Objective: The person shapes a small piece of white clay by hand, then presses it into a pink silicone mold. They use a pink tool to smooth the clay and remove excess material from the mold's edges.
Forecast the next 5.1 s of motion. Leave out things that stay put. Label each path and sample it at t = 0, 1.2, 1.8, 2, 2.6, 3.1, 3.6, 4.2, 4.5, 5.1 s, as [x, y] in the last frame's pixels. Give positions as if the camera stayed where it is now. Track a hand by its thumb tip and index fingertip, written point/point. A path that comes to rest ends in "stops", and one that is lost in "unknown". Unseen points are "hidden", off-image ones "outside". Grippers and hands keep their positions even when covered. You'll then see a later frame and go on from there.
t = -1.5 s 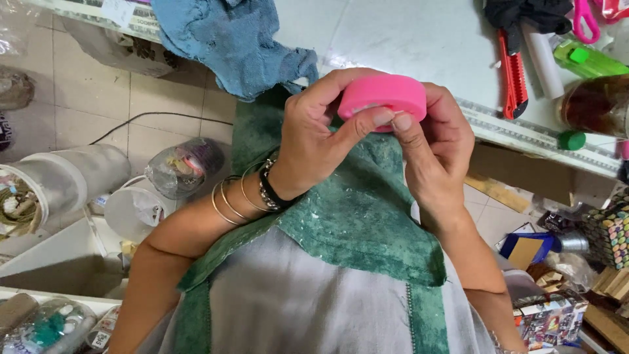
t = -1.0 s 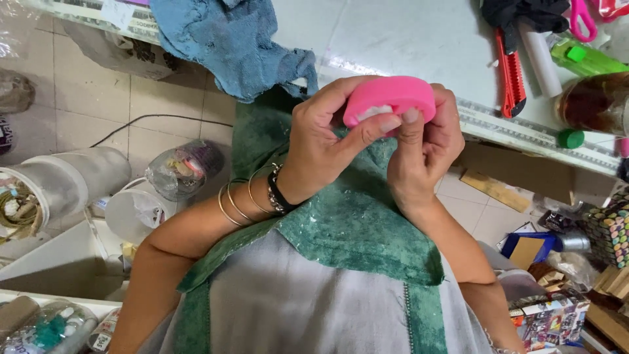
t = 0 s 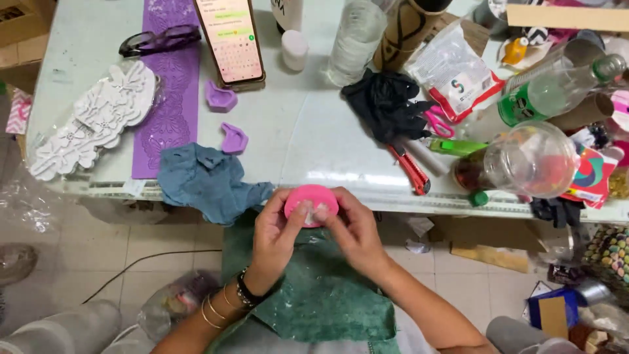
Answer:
round pink silicone mold with white clay: [312, 205] [315, 209] [321, 213] [330, 195] [326, 206] [323, 204] [327, 210] [319, 210] [324, 205] [314, 205]
left hand: [307, 205]/[307, 205] [306, 207]/[304, 186] [312, 212]/[307, 189] [318, 217]/[309, 190] [307, 211]/[307, 195] [312, 213]/[306, 188] [313, 213]/[314, 194] [309, 211]/[312, 191] [317, 213]/[308, 193] [306, 206]/[303, 196]
right hand: [319, 208]/[318, 207] [323, 216]/[320, 204] [325, 215]/[329, 211] [330, 207]/[336, 204] [329, 209]/[332, 200] [332, 208]/[334, 200] [334, 207]/[335, 201] [323, 213]/[321, 203] [330, 202]/[330, 194] [323, 206]/[322, 191]

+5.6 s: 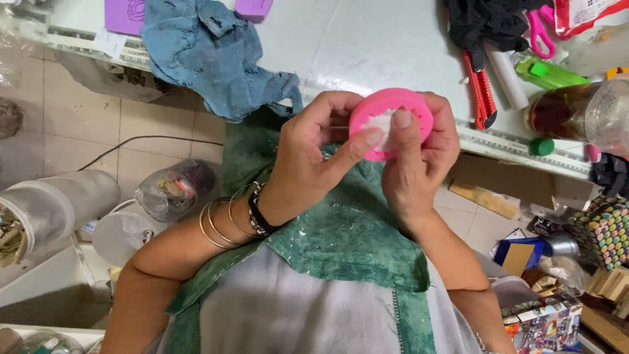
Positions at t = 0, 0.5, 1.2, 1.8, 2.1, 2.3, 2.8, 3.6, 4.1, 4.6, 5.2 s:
round pink silicone mold with white clay: [390, 123] [370, 131] [370, 112] [383, 124] [370, 117] [368, 117] [367, 131] [368, 114] [364, 121] [368, 116] [360, 118]
left hand: [379, 138]/[368, 110] [361, 128]/[364, 102] [354, 125]/[348, 82] [365, 143]/[368, 81] [355, 121]/[355, 95] [356, 121]/[351, 103] [356, 131]/[351, 117] [353, 118]/[354, 104] [354, 122]/[347, 111] [352, 117]/[357, 100] [352, 116]/[352, 99]
right hand: [404, 114]/[401, 110] [384, 127]/[382, 117] [384, 121]/[386, 100] [385, 127]/[390, 128] [381, 129]/[378, 116] [387, 119]/[385, 105] [381, 124]/[382, 118] [383, 118]/[378, 102] [365, 126]/[377, 99] [366, 123]/[384, 82] [376, 126]/[382, 79]

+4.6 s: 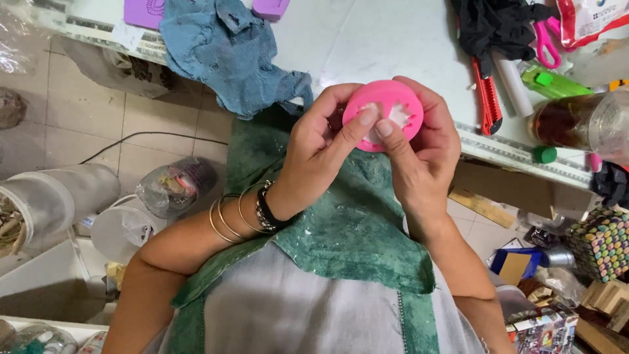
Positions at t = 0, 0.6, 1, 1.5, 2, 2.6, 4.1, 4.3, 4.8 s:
round pink silicone mold with white clay: [383, 115] [376, 117] [379, 119] [377, 121] [378, 112] [378, 108] [403, 120] [390, 105] [389, 114]
left hand: [370, 115]/[373, 99] [369, 115]/[368, 98] [371, 117]/[370, 102] [367, 118]/[366, 104] [364, 112]/[362, 83] [366, 117]/[363, 96] [388, 128]/[382, 103] [373, 116]/[372, 71] [377, 119]/[379, 74]
right hand: [382, 122]/[400, 83] [392, 125]/[397, 81] [400, 116]/[402, 82] [398, 121]/[397, 95] [398, 111]/[399, 75] [388, 124]/[391, 115] [426, 127]/[420, 120] [406, 120]/[403, 107] [378, 128]/[393, 130]

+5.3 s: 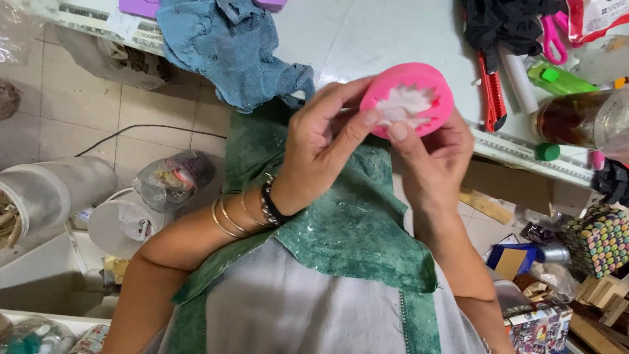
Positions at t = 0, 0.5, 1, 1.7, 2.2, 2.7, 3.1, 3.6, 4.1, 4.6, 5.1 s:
round pink silicone mold with white clay: [407, 101] [403, 127] [405, 133] [402, 120] [398, 132] [393, 119] [389, 124] [380, 117] [394, 112] [396, 133] [386, 142]
left hand: [373, 117]/[375, 78] [380, 124]/[396, 82] [382, 123]/[398, 88] [387, 132]/[377, 101] [379, 129]/[383, 106] [382, 124]/[382, 93] [386, 128]/[378, 102] [383, 114]/[369, 114] [377, 130]/[371, 84] [366, 124]/[380, 90] [372, 119]/[385, 89]
right hand: [397, 124]/[406, 107] [390, 133]/[394, 124] [393, 123]/[398, 121] [405, 120]/[400, 102] [400, 120]/[403, 111] [411, 123]/[399, 122] [399, 123]/[398, 126] [399, 126]/[389, 118] [409, 121]/[418, 121] [382, 126]/[386, 127] [382, 130]/[387, 123]

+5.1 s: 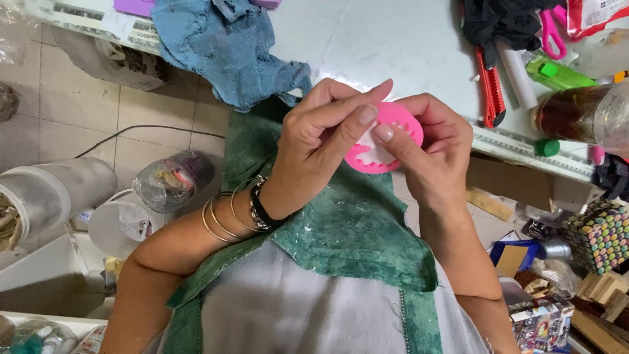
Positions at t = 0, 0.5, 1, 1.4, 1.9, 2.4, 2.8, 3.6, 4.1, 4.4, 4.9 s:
round pink silicone mold with white clay: [383, 138] [354, 97] [363, 77] [349, 53] [336, 57] [332, 55] [335, 40] [330, 39] stops
thin pink sculpting tool: hidden hidden hidden [462, 22] [349, 90] [377, 78] [376, 70] [375, 65] stops
left hand: [368, 115]/[381, 84] [346, 82]/[346, 62] [365, 73]/[355, 48] [364, 73]/[352, 26] [349, 99]/[315, 32] [343, 97]/[316, 26] [338, 79]/[317, 18] [332, 71]/[312, 26] [330, 70]/[310, 24] [331, 72]/[311, 27] [329, 75]/[312, 26]
right hand: [379, 126]/[384, 119] [418, 97]/[412, 66] [486, 14]/[490, 18] [460, 48]/[455, 44] [357, 85]/[362, 89] [371, 70]/[372, 79] [377, 60]/[374, 66] [357, 64]/[360, 61] [356, 58]/[357, 57] [355, 60]/[356, 57] [354, 63]/[355, 60]

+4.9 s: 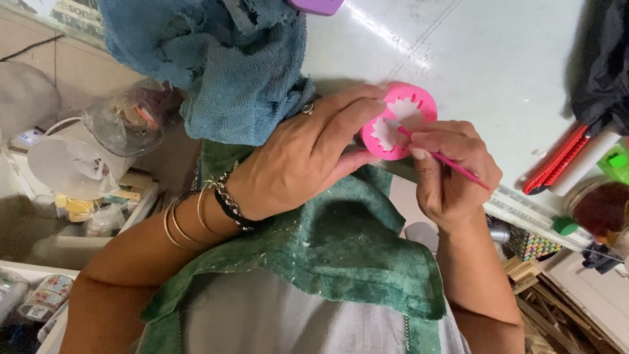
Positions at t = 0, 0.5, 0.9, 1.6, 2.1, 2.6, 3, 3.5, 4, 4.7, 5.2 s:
round pink silicone mold with white clay: [399, 121] [401, 122] [406, 122] [418, 126] [415, 127] [409, 126] [404, 126] [402, 122] [403, 123] [412, 135] [404, 132]
thin pink sculpting tool: [443, 158] [443, 158] [437, 154] [444, 149] [460, 161] [414, 194] [395, 187] [399, 206] [386, 181] [393, 189] [397, 177]
left hand: [383, 158]/[383, 100] [387, 157]/[382, 102] [392, 167]/[384, 102] [401, 161]/[396, 105] [396, 160]/[390, 110] [383, 159]/[397, 101] [382, 158]/[392, 99] [385, 166]/[384, 93] [388, 165]/[389, 93] [375, 165]/[408, 116] [381, 174]/[394, 103]
right hand: [420, 146]/[421, 139] [420, 145]/[421, 139] [413, 135]/[410, 136] [426, 139]/[418, 134] [453, 158]/[442, 144] [415, 166]/[432, 178] [423, 167]/[423, 181] [401, 178]/[416, 175] [415, 164]/[413, 176] [417, 193]/[418, 199] [412, 172]/[424, 181]

